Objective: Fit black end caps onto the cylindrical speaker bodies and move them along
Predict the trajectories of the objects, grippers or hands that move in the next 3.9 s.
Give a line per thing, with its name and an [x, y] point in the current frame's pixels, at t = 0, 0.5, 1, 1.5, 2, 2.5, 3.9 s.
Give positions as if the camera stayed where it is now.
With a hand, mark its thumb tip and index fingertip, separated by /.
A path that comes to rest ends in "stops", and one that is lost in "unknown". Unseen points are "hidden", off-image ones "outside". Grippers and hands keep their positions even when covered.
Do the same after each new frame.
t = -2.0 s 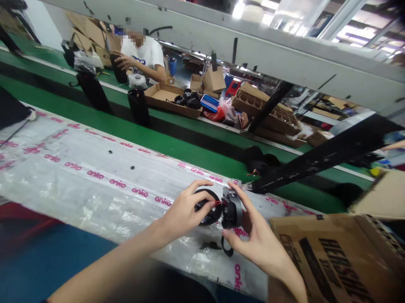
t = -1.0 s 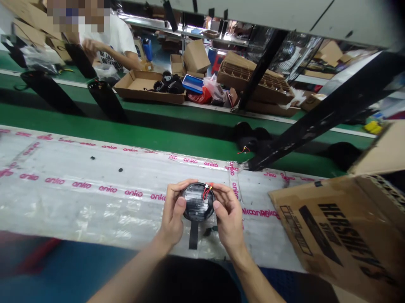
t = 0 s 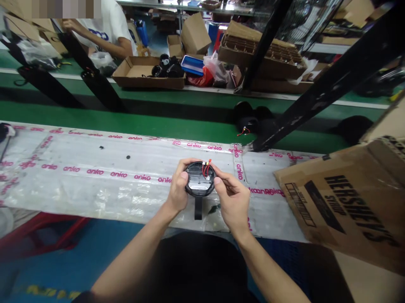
black cylindrical speaker body: [199, 183] [202, 176] [198, 147] [173, 93] [155, 81] stops
black end cap with strap: [199, 178] [202, 167] [201, 122] [171, 78] [150, 55] stops
black cylindrical speaker body: [244, 117] [244, 117] [239, 112] [234, 112] [204, 180] [210, 179] [211, 181]
left hand: [187, 171]/[197, 164] [188, 171]/[202, 158] [200, 162]/[200, 134] [183, 98]/[170, 88] [195, 187]/[218, 163] [211, 194]/[199, 162] [215, 170]/[219, 165]
right hand: [216, 178]/[212, 169] [211, 195]/[216, 167] [232, 121]/[247, 106] [231, 121]/[244, 107] [224, 189]/[219, 146] [219, 191]/[221, 165] [216, 162]/[218, 164]

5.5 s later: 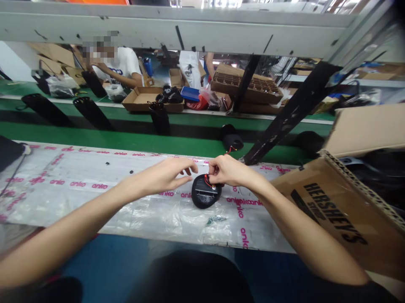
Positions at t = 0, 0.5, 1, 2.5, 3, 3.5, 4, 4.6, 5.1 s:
black cylindrical speaker body: [206, 191] [206, 191] [206, 191] [209, 192] [210, 192] [199, 189] [188, 186] [188, 183] [189, 182]
black end cap with strap: hidden hidden hidden hidden hidden hidden [230, 189] [219, 174] [208, 171]
left hand: [193, 179]/[197, 179] [196, 188]/[198, 200] [197, 189]/[199, 190] [218, 185]/[208, 184] [221, 184]/[217, 185] [207, 173]/[205, 175] [200, 183]/[201, 185] [199, 175]/[200, 175] [198, 172]/[198, 173]

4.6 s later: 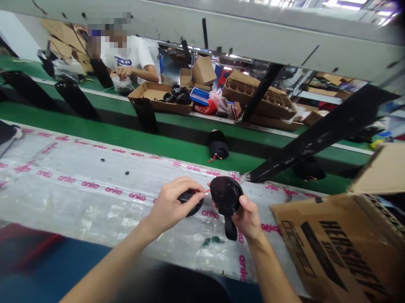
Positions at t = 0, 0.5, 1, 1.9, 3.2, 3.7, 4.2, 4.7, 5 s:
black end cap with strap: [226, 194] [216, 192] [212, 193] [217, 197] stops
left hand: [204, 194]/[205, 195] [202, 190]/[203, 191] [191, 189]/[194, 191] [197, 196]/[201, 195] [195, 190]/[193, 188] [201, 193]/[204, 194] [202, 194]/[204, 196] [200, 195]/[202, 196] [201, 194]/[207, 192]
right hand: [238, 194]/[219, 181] [223, 211]/[212, 177] [215, 204]/[211, 176] [227, 200]/[211, 179] [226, 201]/[215, 181] [225, 207]/[219, 179] [226, 209]/[217, 178] [222, 219]/[218, 183] [222, 215]/[220, 182]

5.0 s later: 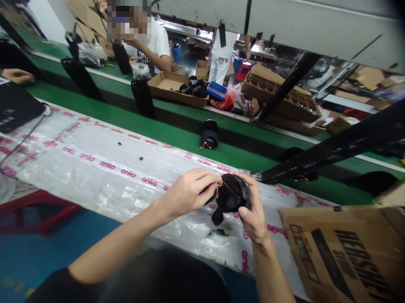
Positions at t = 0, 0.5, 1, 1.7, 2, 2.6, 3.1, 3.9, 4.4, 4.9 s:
black cylindrical speaker body: [207, 193] [205, 193] [206, 196] [197, 192] [195, 192] [195, 188] [201, 188] [203, 192] [203, 198] [230, 118]
black end cap with strap: [232, 193] [232, 194] [230, 194] [223, 193] [212, 191] [209, 187] [202, 182] [205, 187] [202, 188] [236, 108]
black cylindrical speaker body: [209, 134] [209, 134] [209, 134] [209, 134] [209, 134] [209, 134] [209, 134] [209, 134] [209, 134] [188, 119]
left hand: [216, 184]/[222, 184] [217, 187]/[221, 187] [216, 188]/[224, 191] [210, 183]/[211, 184] [205, 182]/[209, 182] [203, 185]/[206, 183] [191, 176]/[201, 172] [190, 175]/[204, 172] [192, 146]/[194, 138] [192, 128]/[181, 109]
right hand: [237, 207]/[236, 176] [237, 208]/[236, 176] [230, 207]/[236, 176] [229, 206]/[231, 175] [215, 210]/[223, 173] [200, 204]/[219, 175] [212, 191]/[220, 175] [215, 192]/[214, 181] [194, 211]/[207, 178] [220, 127]/[225, 121]

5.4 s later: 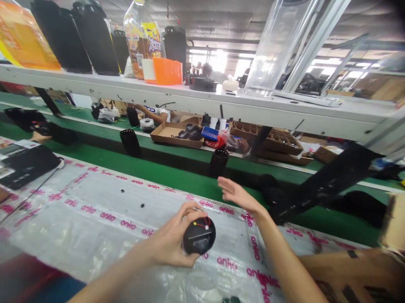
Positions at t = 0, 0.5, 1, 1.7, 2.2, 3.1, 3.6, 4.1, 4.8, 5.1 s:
black cylindrical speaker body: [199, 236] [198, 238] [220, 242] [225, 250] [223, 249] [223, 247] [226, 251] [229, 255] [231, 259] [233, 255]
black end cap with strap: hidden hidden hidden hidden hidden hidden hidden outside [248, 267] [264, 260]
right hand: [221, 198]/[217, 183] [196, 261]/[201, 221] [210, 262]/[223, 227] [226, 260]/[234, 236] [248, 242]/[237, 229] unknown

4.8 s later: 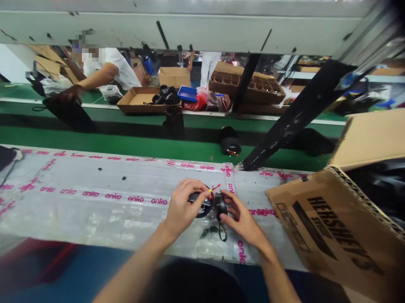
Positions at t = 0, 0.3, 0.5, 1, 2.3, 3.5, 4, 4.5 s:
black end cap with strap: [220, 206] [232, 199] [229, 195] [231, 195] [231, 191] [231, 199] [228, 199] [222, 194]
left hand: [206, 191]/[207, 193] [208, 190]/[207, 194] [207, 189]/[207, 194] [218, 204]/[211, 196] [212, 191]/[211, 192] [210, 190]/[214, 197] [215, 190]/[217, 197] [199, 188]/[198, 180]
right hand: [220, 214]/[218, 192] [244, 198]/[219, 183] [238, 196]/[217, 179] [243, 200]/[227, 174] [239, 204]/[235, 173] [233, 215]/[233, 182] [231, 213]/[226, 185] [225, 213]/[226, 178]

